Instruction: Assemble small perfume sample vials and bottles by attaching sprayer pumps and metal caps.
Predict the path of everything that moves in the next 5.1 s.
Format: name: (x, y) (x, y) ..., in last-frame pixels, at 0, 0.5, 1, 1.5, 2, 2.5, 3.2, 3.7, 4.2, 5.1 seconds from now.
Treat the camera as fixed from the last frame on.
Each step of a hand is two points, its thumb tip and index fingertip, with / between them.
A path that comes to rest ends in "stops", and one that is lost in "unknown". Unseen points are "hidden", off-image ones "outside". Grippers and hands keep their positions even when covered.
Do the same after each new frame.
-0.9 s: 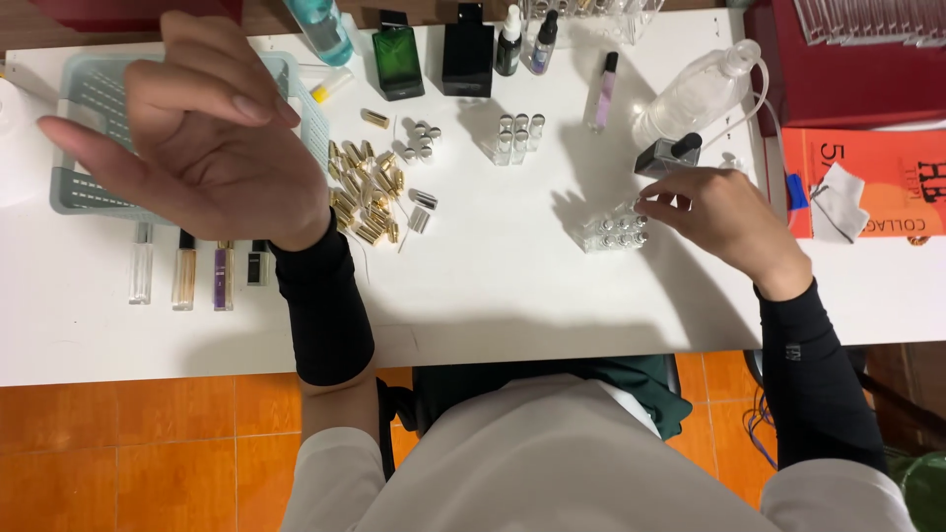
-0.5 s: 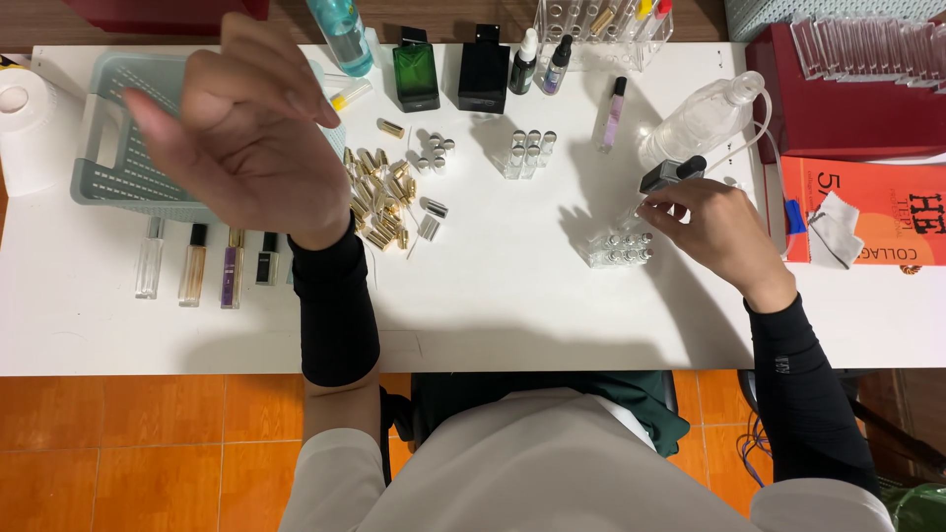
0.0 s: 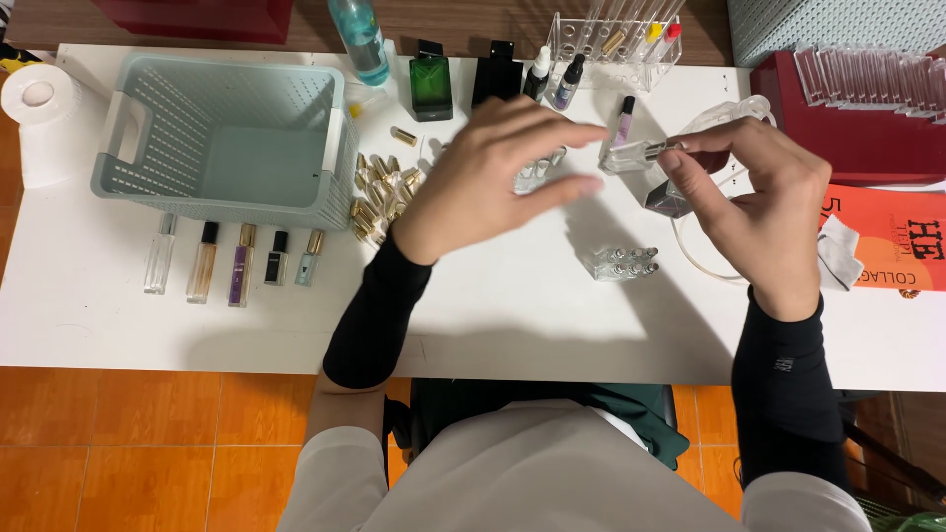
clear glass vial with sprayer: (633, 155) (590, 155) (581, 151) (522, 102) (494, 81) (463, 58) (574, 151) (584, 162) (584, 148) (582, 148)
silver metal cap: (446, 213) (446, 213) (446, 213) (446, 213) (446, 213) (507, 180) (635, 109) (605, 135) (595, 117) (592, 128)
left hand: (593, 183)/(596, 134) (603, 189)/(593, 139) (594, 184)/(586, 136) (535, 135)/(515, 89) (462, 81)/(429, 83) (478, 93)/(440, 55) (579, 189)/(576, 150) (589, 196)/(580, 162) (584, 184)/(573, 159) (582, 189)/(570, 161)
right hand: (667, 154)/(684, 147) (624, 146)/(640, 137) (616, 142)/(627, 134) (620, 131)/(636, 94) (456, 218)/(451, 208) (442, 226)/(438, 214) (649, 114)/(663, 107) (616, 137)/(628, 117) (566, 197)/(609, 85) (570, 190)/(605, 108)

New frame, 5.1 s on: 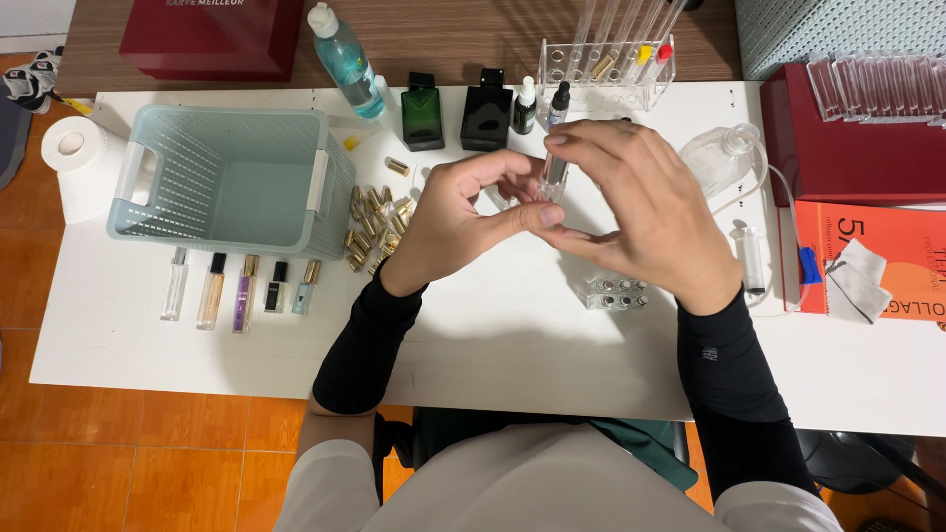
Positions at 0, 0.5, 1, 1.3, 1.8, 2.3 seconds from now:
clear glass vial with sprayer: (551, 182) (539, 180) (559, 189) (556, 194) (549, 204) (544, 213)
silver metal cap: (556, 163) (560, 172) (571, 184) (566, 188) (556, 197) (548, 204)
left hand: (553, 223)/(543, 193) (554, 202)/(547, 163) (534, 212)/(531, 141) (524, 227)/(530, 153) (532, 228)/(540, 166) (520, 228)/(525, 165)
right hand: (539, 225)/(560, 147) (553, 194)/(567, 162) (569, 196)/(573, 169) (561, 205)/(562, 187) (548, 214)/(558, 199) (552, 237)/(579, 225)

